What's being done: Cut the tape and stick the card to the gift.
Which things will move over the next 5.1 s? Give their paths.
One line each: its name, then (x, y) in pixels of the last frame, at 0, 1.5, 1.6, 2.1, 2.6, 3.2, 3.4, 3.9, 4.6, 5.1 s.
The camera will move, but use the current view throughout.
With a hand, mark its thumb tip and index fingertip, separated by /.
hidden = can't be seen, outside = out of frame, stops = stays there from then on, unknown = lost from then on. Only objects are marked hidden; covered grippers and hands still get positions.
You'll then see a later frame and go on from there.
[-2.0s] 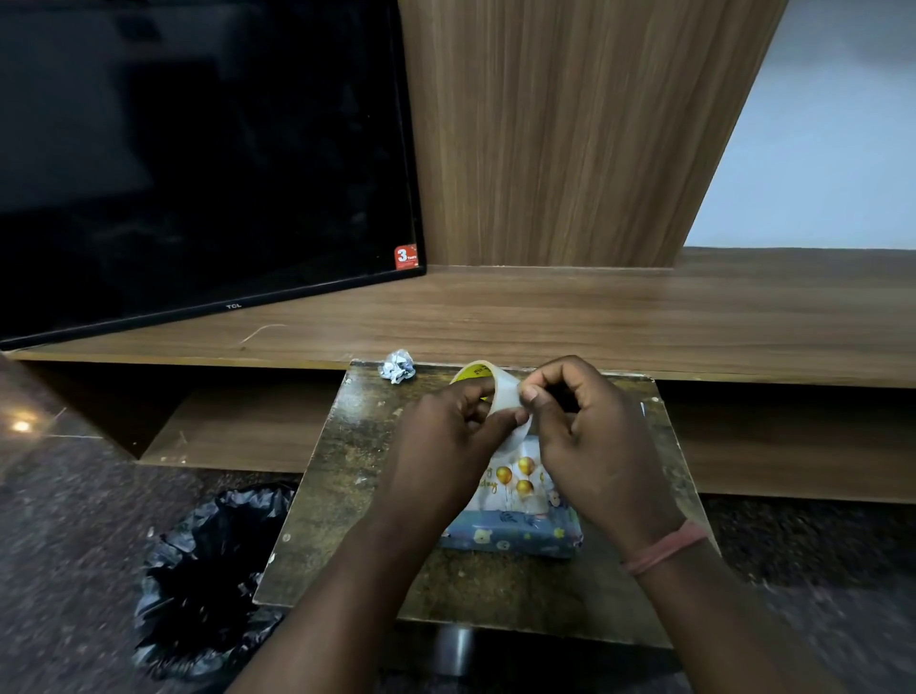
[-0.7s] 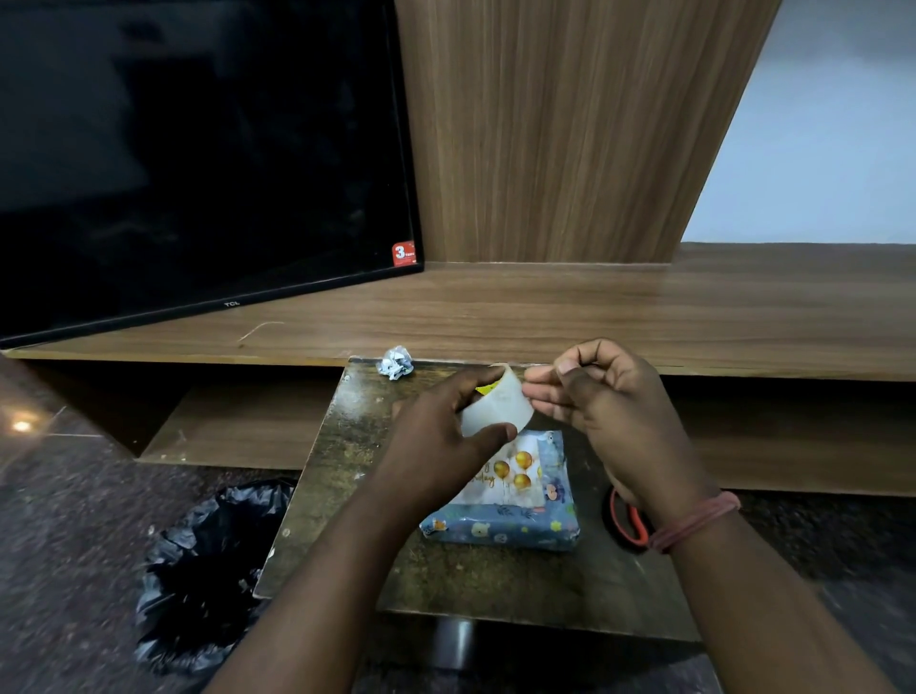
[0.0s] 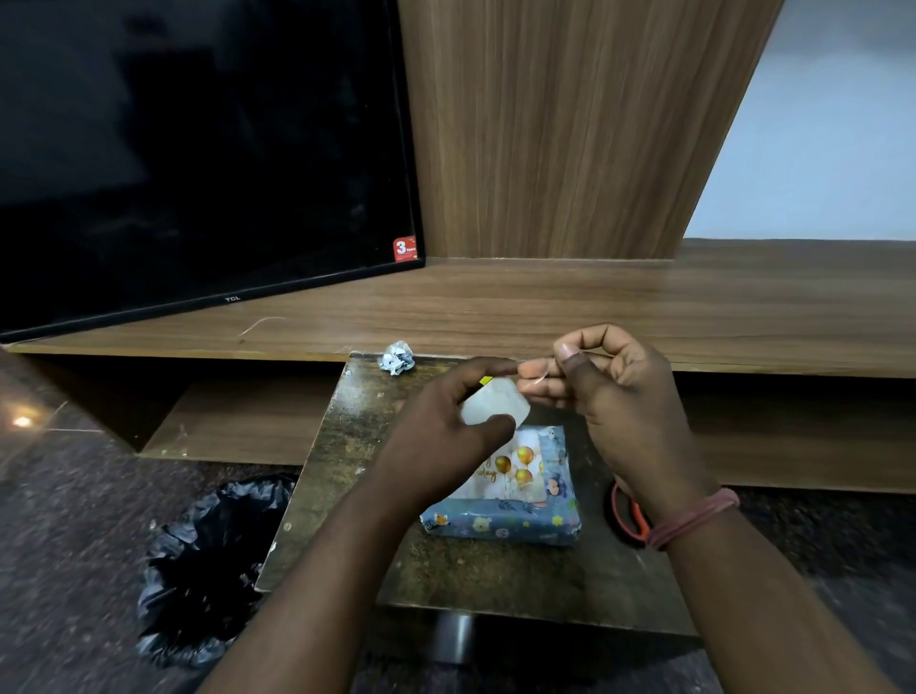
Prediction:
tape roll with yellow core: (494, 405) (383, 419) (387, 418) (364, 432) stops
strip of clear tape: (540, 375) (541, 388) (538, 388) (511, 390) (501, 406) (494, 421) (492, 417) (499, 416) (492, 424) (484, 428)
left hand: (506, 419)/(522, 369) (399, 436)/(397, 428) (415, 430)/(409, 430) (504, 399)/(491, 400) (476, 420)/(481, 407) (449, 433)/(444, 424) (461, 406)/(456, 404) (468, 423)/(477, 417) (471, 447)/(461, 427) (475, 452)/(462, 440)
right hand: (566, 346)/(558, 352) (557, 378)/(560, 368) (553, 380)/(556, 369) (528, 384)/(533, 361) (531, 388)/(531, 385) (530, 412)/(526, 413) (521, 409)/(517, 406) (520, 406)/(517, 405) (515, 412)/(513, 418) (513, 419)/(501, 428)

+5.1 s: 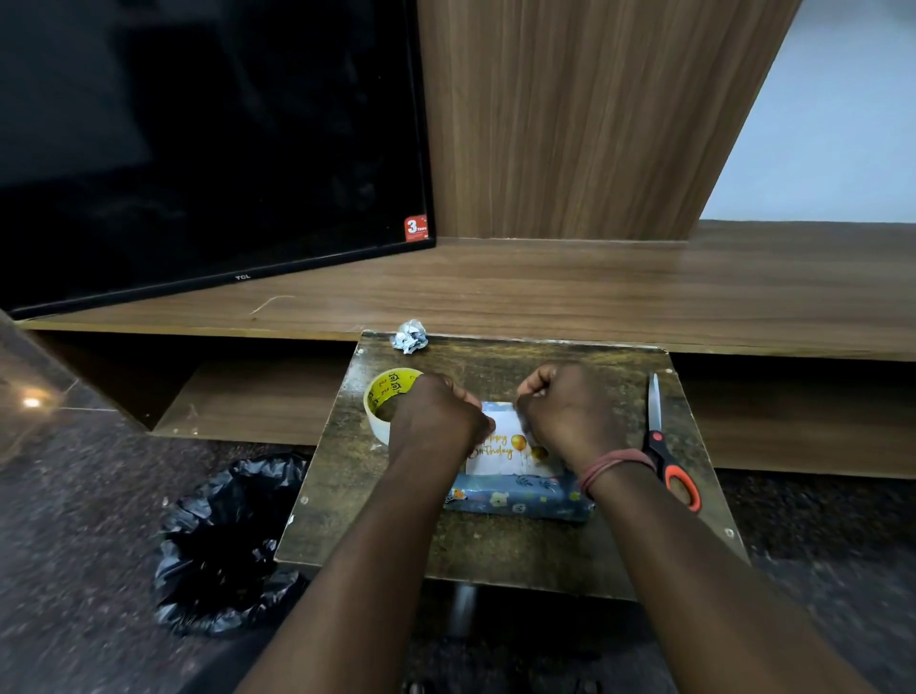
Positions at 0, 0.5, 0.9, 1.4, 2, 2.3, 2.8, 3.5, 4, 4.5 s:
left hand: (491, 429)/(479, 417) (495, 421)/(481, 413) (498, 419)/(483, 412) (499, 422)/(481, 414) (497, 424)/(481, 416) (511, 425)/(475, 425) (494, 423)/(464, 412) (477, 426)/(456, 416) (478, 426)/(455, 416) (441, 425)/(449, 428)
right hand: (529, 397)/(518, 405) (530, 393)/(520, 402) (545, 394)/(527, 400) (545, 399)/(527, 403) (535, 393)/(520, 398) (538, 398)/(520, 402) (530, 395)/(520, 402) (530, 389)/(515, 397) (509, 399)/(521, 417) (514, 409)/(507, 405)

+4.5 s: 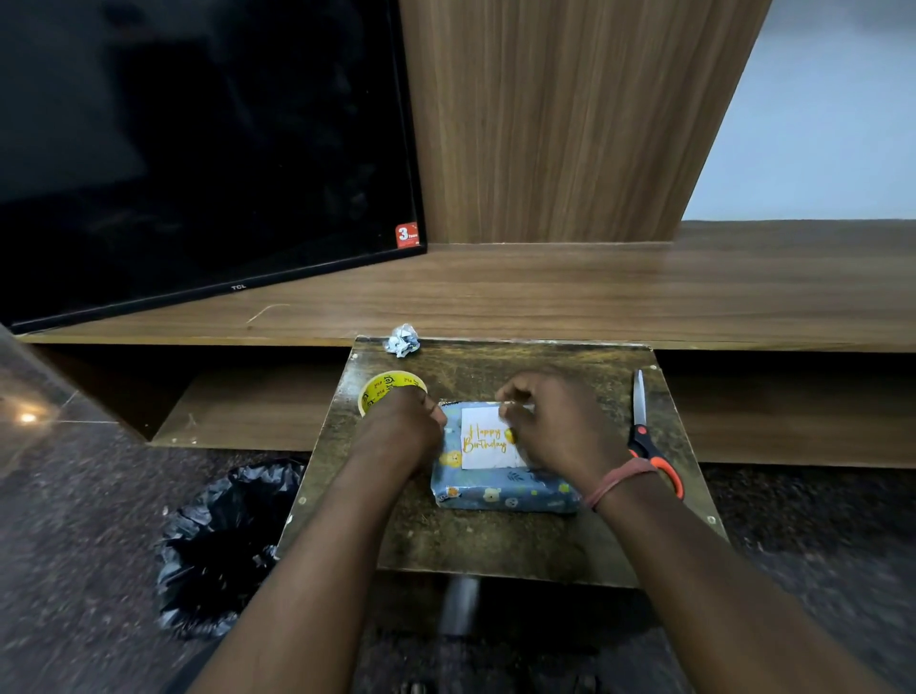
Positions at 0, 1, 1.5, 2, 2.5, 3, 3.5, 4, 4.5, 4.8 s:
tape roll with yellow core: (389, 395) (404, 401) (424, 385) (499, 360) (506, 359) (501, 362) (479, 347) (506, 362) (510, 354) (515, 356)
left hand: (434, 424)/(441, 427) (404, 419)/(396, 391) (423, 395)/(416, 390) (473, 374)/(495, 355) (476, 380)/(504, 358) (479, 362)/(496, 347) (459, 338)/(467, 339) (491, 371)/(501, 350) (498, 366)/(518, 358) (490, 386)/(503, 383)
right hand: (503, 407)/(495, 403) (572, 405)/(549, 405) (508, 393)/(505, 381) (489, 375)/(496, 322) (514, 359)/(518, 330) (504, 362)/(506, 329) (486, 380)/(482, 353) (520, 360)/(518, 338) (536, 347)/(529, 339) (545, 338)/(537, 335)

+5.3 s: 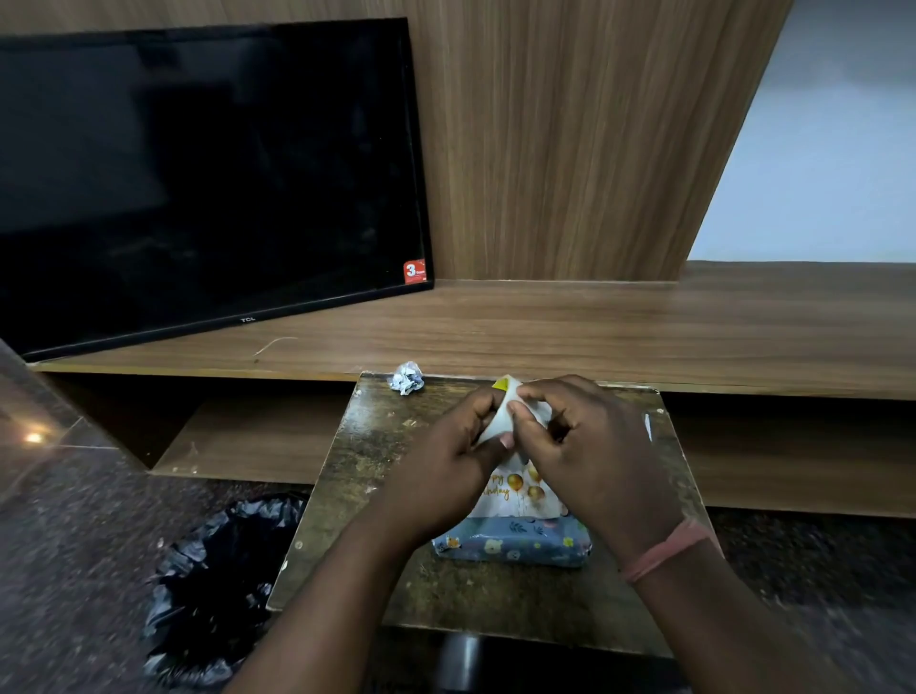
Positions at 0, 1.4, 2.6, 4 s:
tape roll with yellow core: (510, 411) (498, 414) (489, 409) (491, 414)
left hand: (509, 431)/(529, 409) (507, 427)/(515, 416) (494, 407)/(516, 395) (501, 421)/(516, 405)
right hand: (518, 406)/(521, 393) (518, 405)/(518, 413) (513, 405)/(507, 386) (519, 399)/(514, 399)

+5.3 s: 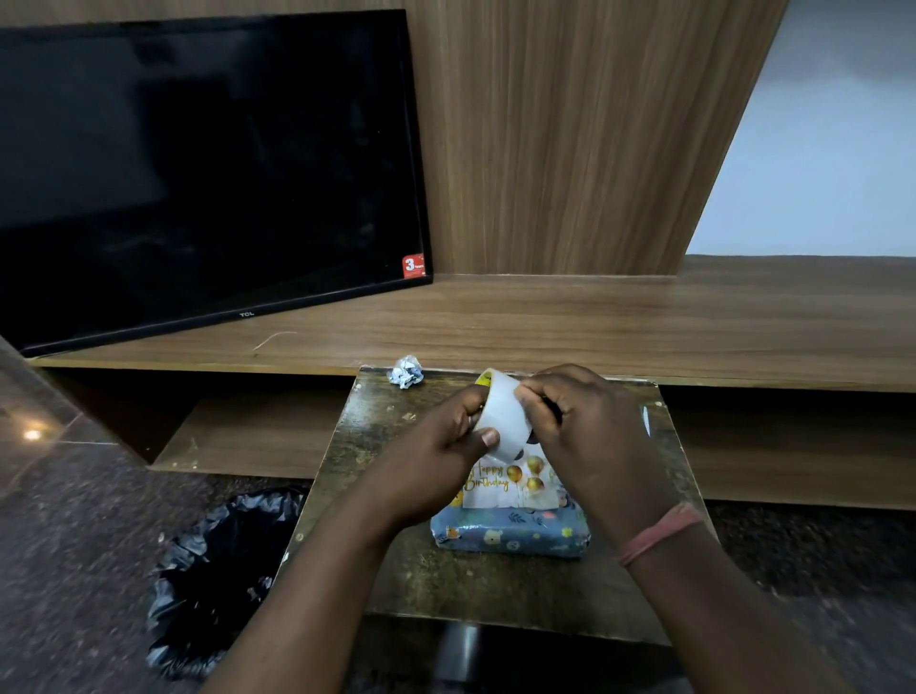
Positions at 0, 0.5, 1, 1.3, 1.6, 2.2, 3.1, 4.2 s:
tape roll with yellow core: (501, 412) (493, 411) (497, 411) (477, 434) (497, 413) (502, 413) (500, 418) (480, 405)
left hand: (493, 428)/(512, 402) (499, 419)/(516, 391) (500, 441)/(516, 407) (482, 377)/(491, 421) (503, 406)/(517, 403) (500, 447)/(512, 403) (511, 442)/(519, 432) (477, 426)/(468, 397)
right hand: (528, 391)/(523, 391) (505, 401)/(503, 396) (523, 390)/(518, 392) (487, 409)/(486, 417) (523, 393)/(518, 396) (525, 389)/(518, 384) (525, 401)/(513, 394) (498, 413)/(489, 408)

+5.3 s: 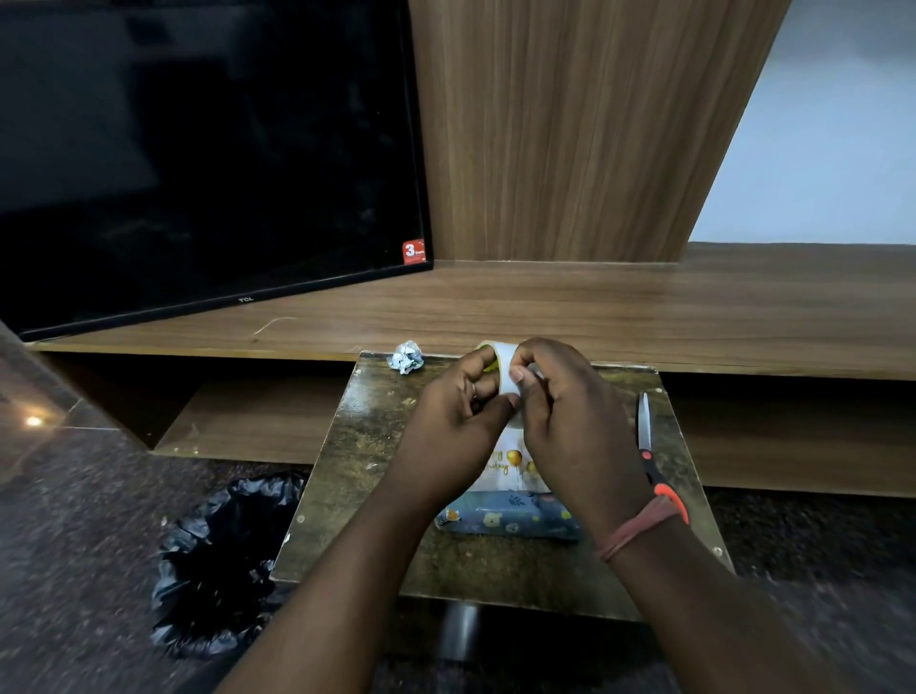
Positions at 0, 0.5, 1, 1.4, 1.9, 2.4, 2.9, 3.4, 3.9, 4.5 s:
tape roll with yellow core: (502, 378) (491, 376) (512, 378) (508, 383) (503, 378) (499, 389) (500, 403) stops
left hand: (514, 394)/(485, 339) (490, 396)/(493, 368) (494, 390)/(517, 370) (522, 394)/(527, 370) (500, 391)/(512, 383) (501, 393)/(506, 399) (499, 403)/(500, 417) stops
right hand: (525, 371)/(521, 376) (506, 387)/(500, 387) (526, 387)/(514, 389) (534, 372)/(521, 368) (521, 377)/(510, 373) (516, 378)/(506, 375) (512, 389)/(507, 393) stops

